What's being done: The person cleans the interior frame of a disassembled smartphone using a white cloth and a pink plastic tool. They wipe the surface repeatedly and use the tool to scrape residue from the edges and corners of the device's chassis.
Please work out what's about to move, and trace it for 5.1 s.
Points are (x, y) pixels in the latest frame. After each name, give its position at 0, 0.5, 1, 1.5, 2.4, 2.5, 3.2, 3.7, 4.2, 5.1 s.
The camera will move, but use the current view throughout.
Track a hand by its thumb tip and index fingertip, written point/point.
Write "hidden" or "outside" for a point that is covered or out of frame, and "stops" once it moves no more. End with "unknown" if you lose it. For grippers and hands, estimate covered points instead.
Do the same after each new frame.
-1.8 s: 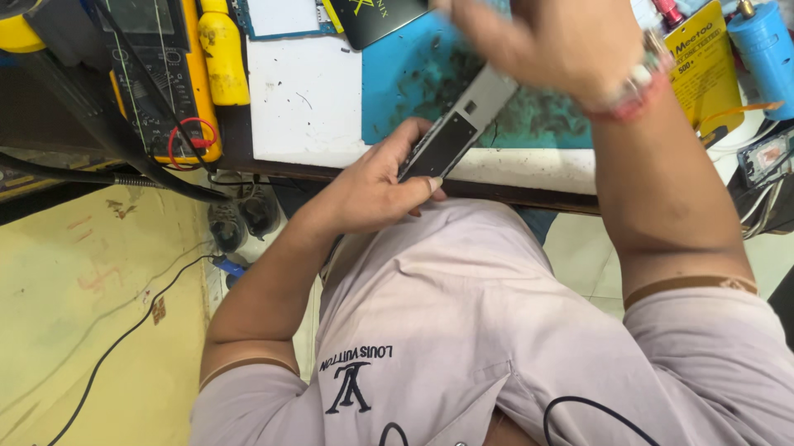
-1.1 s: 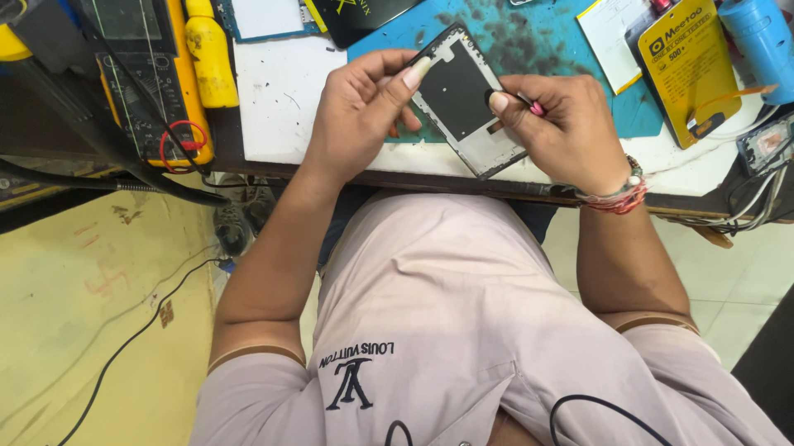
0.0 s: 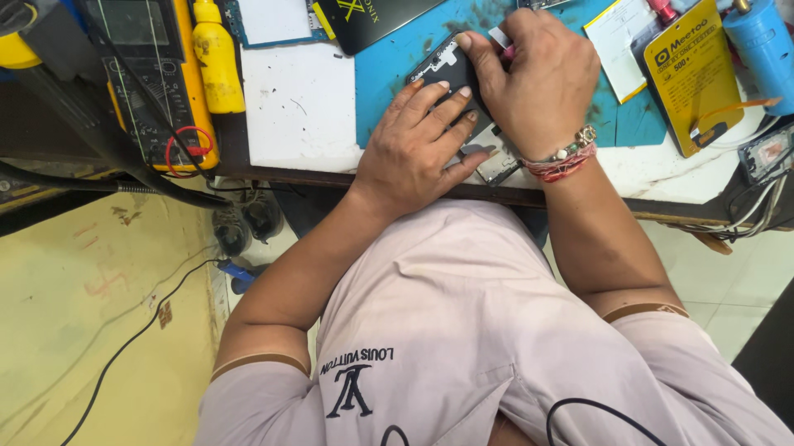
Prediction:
pink utility knife: (511, 55) (566, 120) (527, 76) (538, 88) (582, 113) (575, 74) (599, 58) stops
pale blue-white cloth: hidden hidden hidden hidden hidden hidden hidden (519, 150) (523, 148) (459, 35)
left hand: (486, 154)/(471, 117) (484, 149)/(467, 113) (485, 148)/(471, 114) (483, 149)/(472, 113) (490, 149)/(474, 111) (490, 150)/(474, 112) (495, 171)/(478, 117) (500, 184)/(487, 119) stops
right hand: (472, 42)/(510, 57) (516, 109)/(548, 108) (486, 64)/(521, 70) (498, 77)/(527, 79) (563, 111)/(574, 99) (568, 89)/(573, 69) (709, 14)/(716, 27) (536, 156)/(538, 136) (547, 138)/(547, 123) (492, 49)/(505, 49)

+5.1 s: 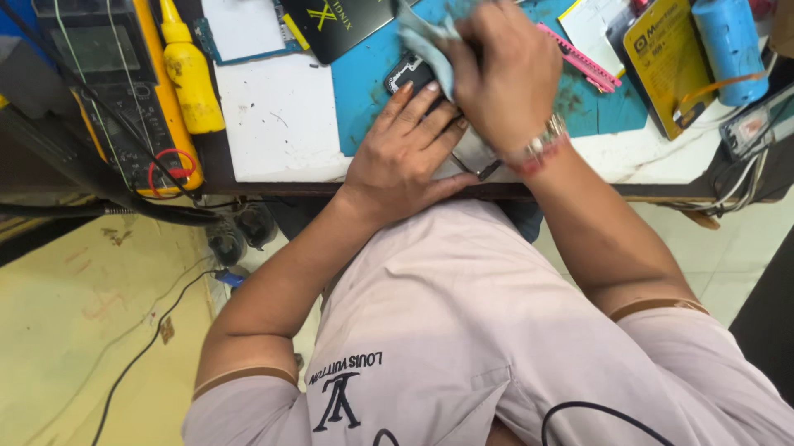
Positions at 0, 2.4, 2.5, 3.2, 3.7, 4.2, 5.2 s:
smartphone chassis frame: (450, 107) (448, 102) (449, 104) (448, 110) (441, 107) (434, 100) (472, 80)
pale blue-white cloth: (429, 43) hidden (437, 7) (409, 51) (368, 68) (370, 78) (414, 86)
left hand: (474, 183)/(462, 125) (470, 179)/(457, 122) (467, 180)/(457, 123) (460, 176)/(447, 135) (465, 163)/(444, 139) (456, 192)/(429, 173) (480, 157)/(427, 84)

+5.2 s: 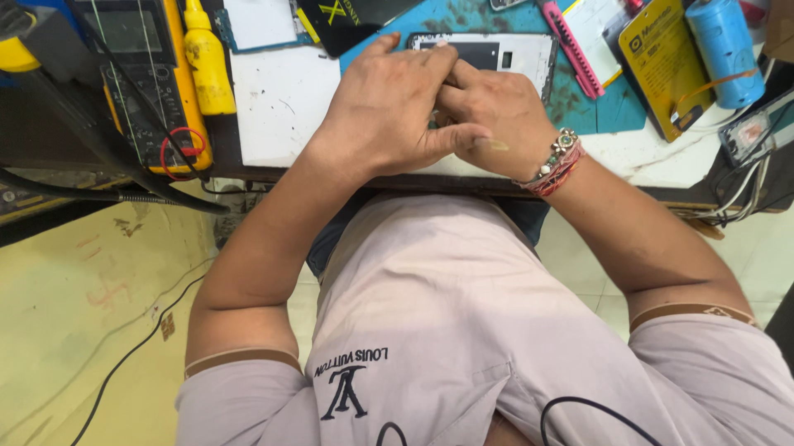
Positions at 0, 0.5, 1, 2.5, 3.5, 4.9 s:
smartphone chassis frame: (480, 71) (487, 72) (486, 67) (486, 70) (485, 68) (471, 91)
pale blue-white cloth: (423, 77) (444, 82) (460, 96) hidden (527, 96) (555, 78)
left hand: (485, 145)/(435, 76) (453, 156)/(452, 10) (447, 129)/(454, 46) (426, 124)/(449, 44) (420, 120)/(445, 45) (465, 140)/(442, 109)
right hand: (445, 122)/(436, 102) (456, 106)/(454, 92) (489, 112)/(477, 104) (447, 118)/(439, 100) (556, 112)/(533, 105) (541, 89)/(562, 97)

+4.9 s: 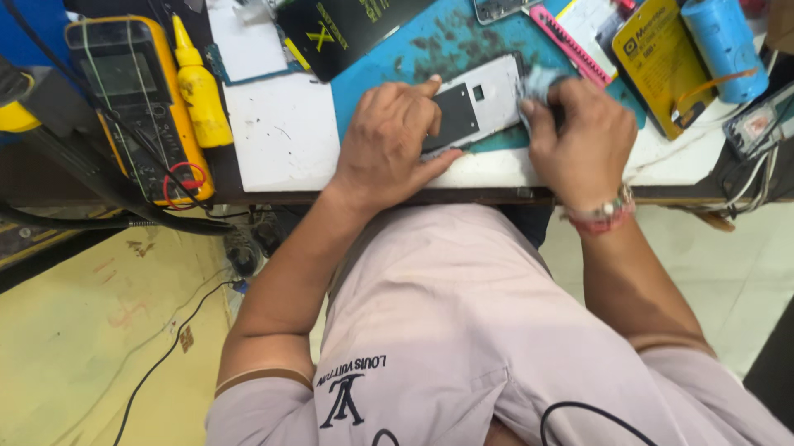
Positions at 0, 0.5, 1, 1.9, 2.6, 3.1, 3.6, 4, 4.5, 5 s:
smartphone chassis frame: (457, 109) (455, 112) (462, 101) (414, 69) (451, 97) (469, 99) (471, 104) stops
pink utility knife: (567, 45) (567, 45) (567, 45) (567, 45) (577, 31) (592, 53) (501, 164) (474, 164) hidden hidden
pale blue-white cloth: (540, 89) (518, 39) (445, 57) (631, 58) (645, 35) (658, 16) stops
left hand: (455, 156)/(429, 129) (453, 161)/(423, 138) (447, 154)/(428, 122) (473, 125)/(408, 28) (420, 108)/(440, 93) (454, 134)/(472, 145) (466, 171)/(468, 132) (447, 161)/(452, 152) (427, 143)/(402, 112) (443, 146)/(414, 49)
right hand: (529, 99)/(550, 106) (524, 51)/(537, 60) (450, 76)/(464, 80) (619, 76)/(637, 72) (575, 44)/(575, 19) (615, 74)/(595, 35) (491, 154)/(492, 137) (468, 160)/(463, 141) (487, 136)/(480, 126) (487, 130)/(484, 121)

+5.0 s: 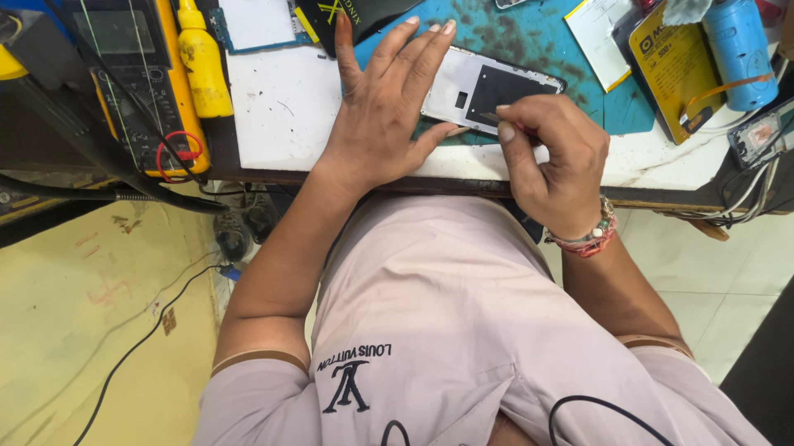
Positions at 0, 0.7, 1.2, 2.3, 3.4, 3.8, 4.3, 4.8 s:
pink utility knife: hidden hidden hidden hidden (527, 100) (517, 60) (525, 80) (534, 101)
left hand: (457, 135)/(440, 30) (439, 139)/(413, 80) (436, 139)/(419, 76) (434, 140)/(416, 78) (431, 135)/(415, 80) (434, 134)/(412, 79) (432, 135)/(413, 74) (434, 135)/(417, 79)
right hand: (507, 120)/(505, 110) (445, 60)/(445, 56) (441, 62)/(436, 55) (445, 69)/(444, 62) (435, 118)/(424, 102) (435, 120)/(432, 111) (439, 58)/(434, 59) (441, 63)/(436, 58)

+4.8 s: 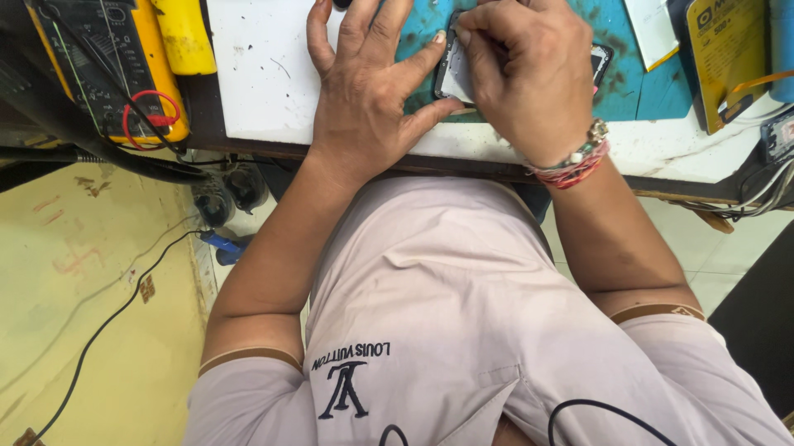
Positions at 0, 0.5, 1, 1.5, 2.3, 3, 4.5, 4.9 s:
smartphone chassis frame: (522, 72) (522, 71) (525, 82) (529, 73) (503, 69) (505, 68) (497, 74) (498, 72)
pink utility knife: (594, 90) (592, 95) (616, 77) (647, 129) (628, 89) (610, 51) (601, 69) (606, 69)
left hand: (452, 113)/(438, 45) (451, 110)/(437, 48) (458, 117)/(444, 60) (451, 99)/(437, 49) (500, 184)/(463, 26) (490, 164)/(465, 37) (474, 167)/(465, 35) (475, 167)/(467, 35)
right hand: (474, 30)/(470, 24) (467, 57)/(465, 53) (471, 105)/(471, 95) (482, 94)/(534, 28) (522, 19)/outside (498, 8)/(489, 4) outside outside

